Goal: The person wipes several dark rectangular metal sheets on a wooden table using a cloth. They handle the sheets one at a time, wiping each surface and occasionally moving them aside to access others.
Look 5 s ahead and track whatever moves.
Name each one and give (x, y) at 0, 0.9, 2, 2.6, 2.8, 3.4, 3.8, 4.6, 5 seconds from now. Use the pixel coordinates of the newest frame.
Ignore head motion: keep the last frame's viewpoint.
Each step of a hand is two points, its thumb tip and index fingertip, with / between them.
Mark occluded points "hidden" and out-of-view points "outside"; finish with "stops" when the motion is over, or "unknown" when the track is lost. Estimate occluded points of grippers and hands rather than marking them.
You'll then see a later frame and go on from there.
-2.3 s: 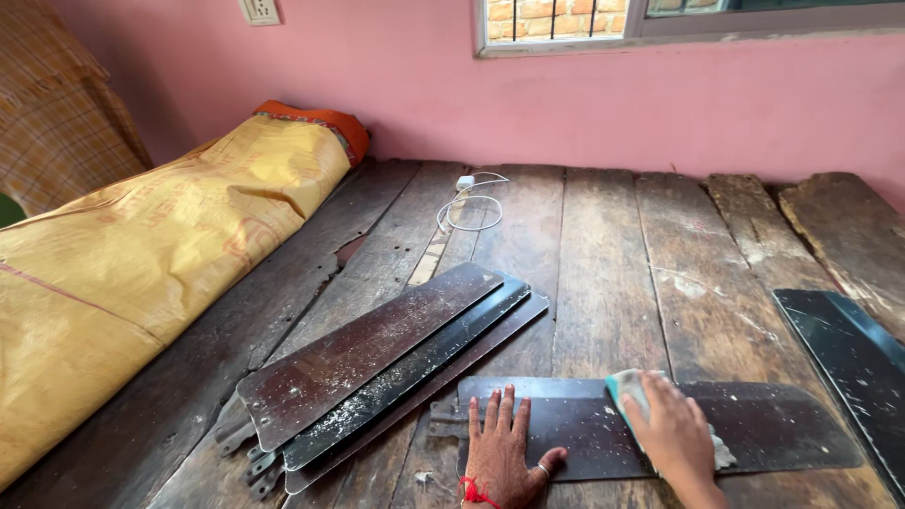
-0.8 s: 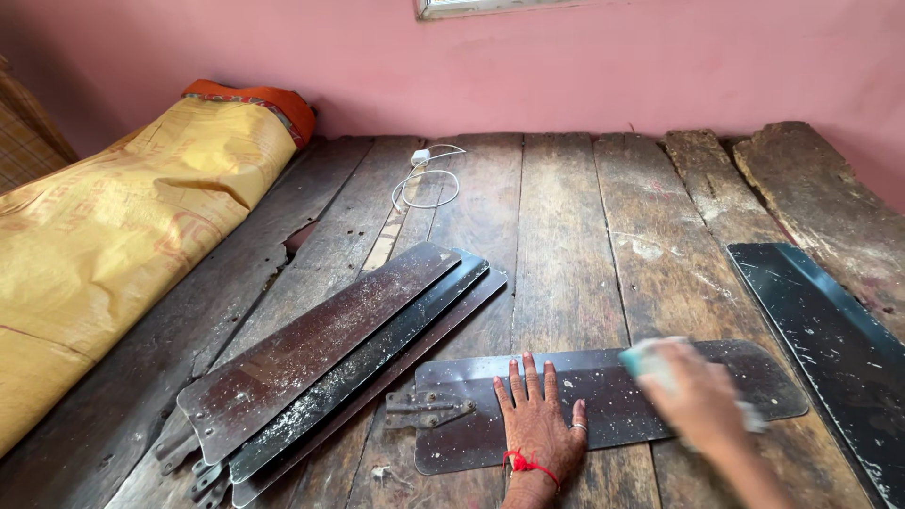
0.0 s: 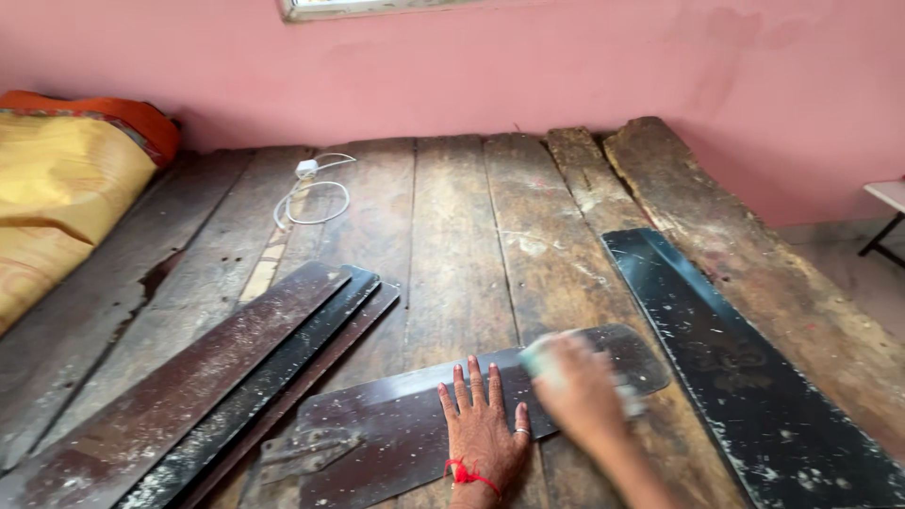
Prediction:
teal and grey cloth: (574, 375) (628, 361) (372, 411) (373, 474) (396, 467) (395, 476) (397, 439) (559, 382) (491, 400)
left hand: (520, 407)/(485, 362) (490, 427)/(447, 382) (349, 440)/(282, 402) (275, 449)/(282, 404) (272, 452)/(278, 406) (306, 448)/(299, 407) (364, 450)/(304, 404) (425, 446)/(402, 406) (446, 441)/(414, 396)
right hand: (540, 378)/(556, 338) (588, 353)/(608, 311) (341, 422)/(348, 379) outside/(329, 453) (373, 506)/(365, 442) (367, 503)/(359, 452) (366, 462)/(362, 406) (522, 382)/(533, 352) (461, 411)/(467, 371)

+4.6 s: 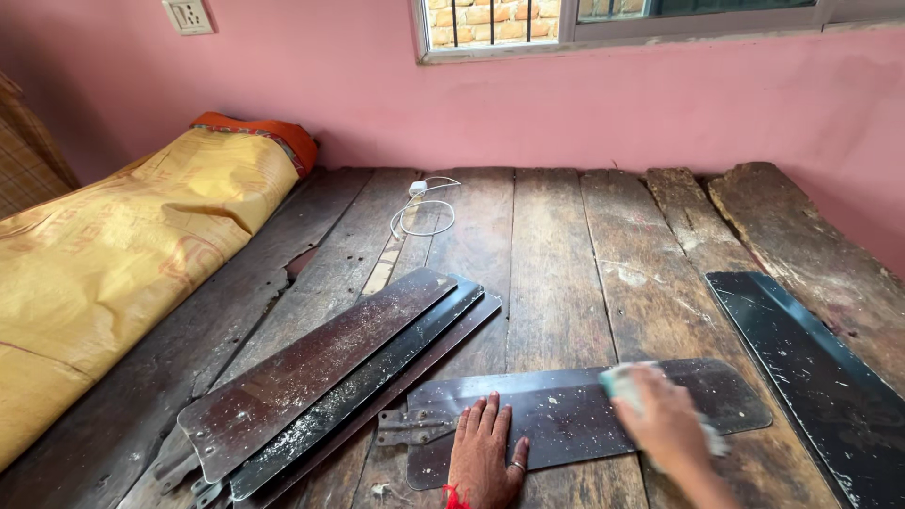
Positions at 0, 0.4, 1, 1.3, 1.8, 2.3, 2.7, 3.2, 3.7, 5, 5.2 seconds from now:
teal and grey cloth: (653, 404) (585, 410) (590, 407) (694, 393) (736, 407) (694, 392) (667, 400) (662, 394) (670, 392) (602, 390) (579, 398)
left hand: (523, 440)/(502, 403) (544, 438)/(513, 395) (553, 429)/(521, 386) (557, 427)/(523, 385) (591, 427)/(551, 384) (607, 423)/(569, 379) (612, 420)/(572, 376) (612, 421)/(574, 377) (601, 425)/(565, 382) (535, 437)/(513, 392) (513, 437)/(493, 392)
right hand: (615, 399)/(626, 373) (555, 416)/(562, 380) (547, 408)/(562, 369) (645, 383)/(671, 350) (687, 392)/(702, 361) (652, 389)/(663, 361) (629, 406)/(644, 366) (616, 401)/(626, 360) (628, 396)/(643, 365) (565, 386)/(575, 361) (543, 395)/(544, 376)

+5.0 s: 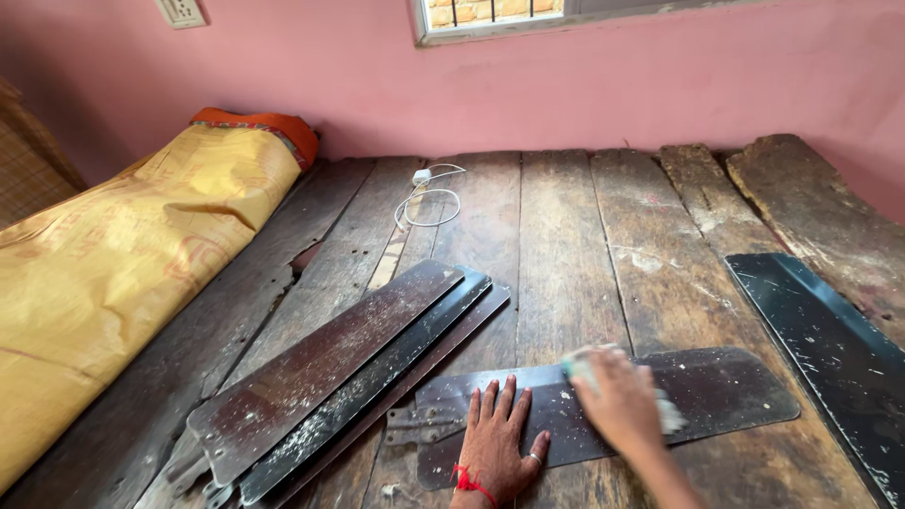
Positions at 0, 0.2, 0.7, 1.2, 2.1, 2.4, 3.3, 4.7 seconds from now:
teal and grey cloth: (617, 387) (592, 395) (589, 396) (656, 407) (485, 403) (480, 410) (548, 445) (559, 400)
left hand: (545, 437)/(523, 389) (522, 437)/(502, 389) (499, 436)/(474, 384) (494, 438)/(470, 392) (445, 414)/(405, 369) (445, 409)/(402, 368) (434, 411)/(424, 373) (530, 441)/(504, 391)
right hand: (578, 382)/(589, 356) (555, 391)/(556, 371) (546, 390)/(558, 361) (612, 388)/(629, 354) (455, 401)/(460, 376) (449, 407)/(451, 382) (507, 452)/(508, 404) (531, 399)/(537, 368)

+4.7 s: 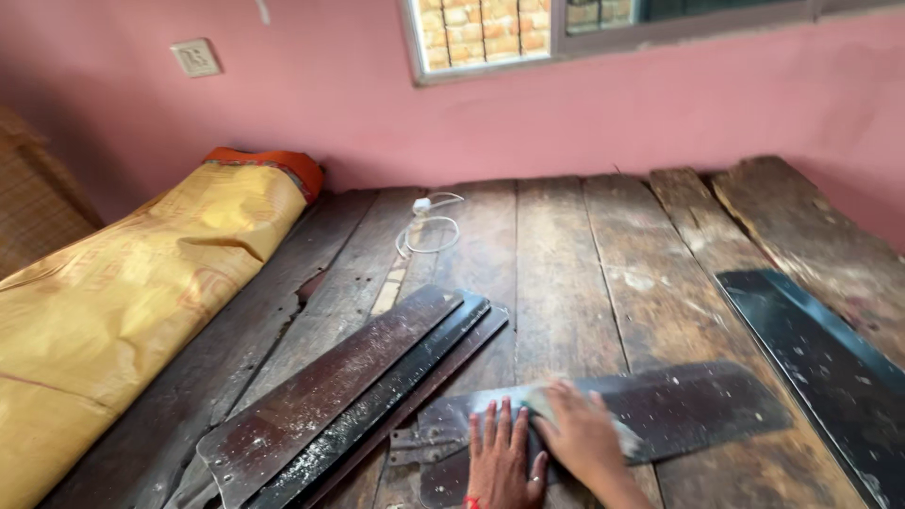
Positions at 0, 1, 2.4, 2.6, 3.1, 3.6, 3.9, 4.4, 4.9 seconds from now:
teal and grey cloth: (571, 420) (727, 397) (702, 411) (690, 417) (599, 427) (575, 415) (567, 414) (488, 413) (545, 418)
left hand: (542, 459)/(517, 409) (647, 436)/(611, 387) (634, 437)/(614, 404) (610, 451)/(590, 412) (558, 442)/(538, 401) (501, 434)/(466, 400) (488, 438)/(464, 399) (484, 428)/(437, 395) (498, 430)/(447, 393)
right hand: (543, 417)/(550, 388) (674, 406)/(691, 374) (656, 409)/(680, 382) (646, 428)/(656, 386) (559, 421)/(574, 384) (543, 419)/(553, 383) (544, 424)/(556, 391) (471, 419)/(482, 389) (527, 437)/(517, 407)

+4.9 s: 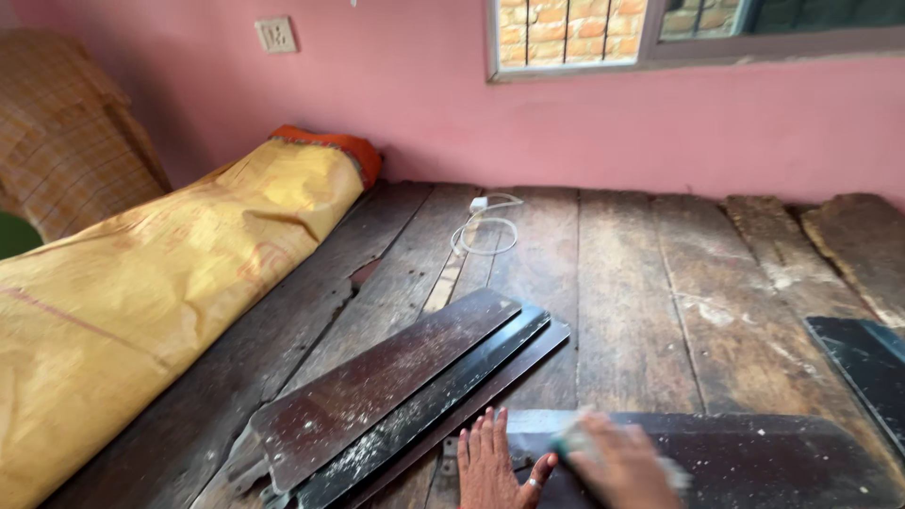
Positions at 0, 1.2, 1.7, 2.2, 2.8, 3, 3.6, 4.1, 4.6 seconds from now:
teal and grey cloth: (614, 452) (741, 458) (842, 480) (623, 400) (595, 391) stops
dark brown metal fan blade: (676, 461) (653, 468) (673, 465) (724, 485) (682, 483) (686, 455) (700, 401) (728, 414) outside
left hand: (553, 457)/(496, 411) (612, 491)/(572, 446) (655, 473)/(648, 441) (649, 468)/(582, 408) outside/(628, 455) (658, 480)/(652, 450) (645, 377)/(630, 380) (654, 402)/(638, 392) (792, 459)/(786, 446)
right hand: (578, 465)/(568, 431) (691, 453)/(713, 422) (778, 451)/(810, 422) (677, 433)/(704, 425) outside/(765, 493) (756, 469)/(733, 450) (661, 438)/(703, 411) (732, 443)/(764, 413) outside

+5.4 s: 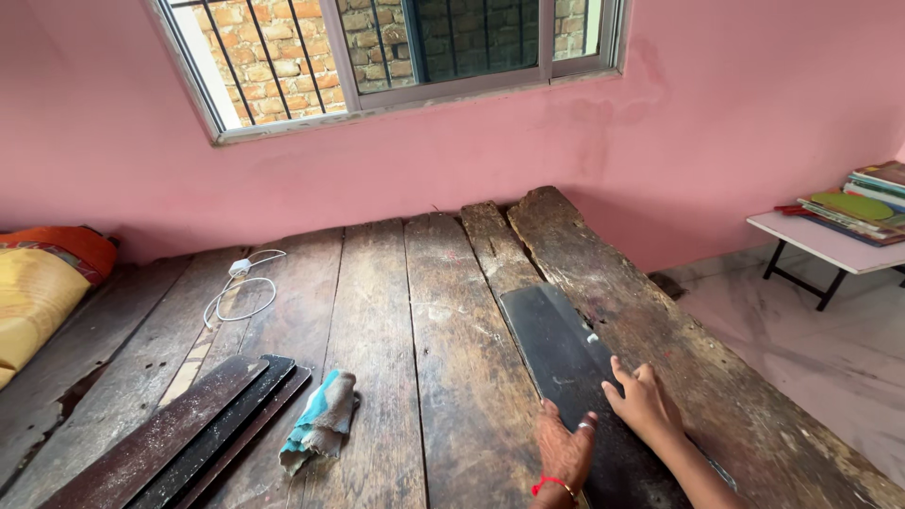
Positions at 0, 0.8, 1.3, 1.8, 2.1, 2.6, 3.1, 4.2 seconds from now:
dark brown metal fan blade: (594, 403) (587, 374) (594, 386) (603, 393) (557, 384) (557, 384) hidden hidden
left hand: (590, 415)/(545, 401) (602, 404)/(540, 383) (584, 405)/(536, 376) (567, 408)/(541, 375) (509, 420)/(499, 384) (344, 470)/(327, 418) outside/(106, 475) outside
right hand: (603, 388)/(613, 359) (594, 371)/(603, 344) (591, 369)/(602, 345) (575, 392)/(589, 363) (518, 416)/(519, 382) (348, 451)/(345, 412) outside/(149, 466) (100, 490)/(107, 479)

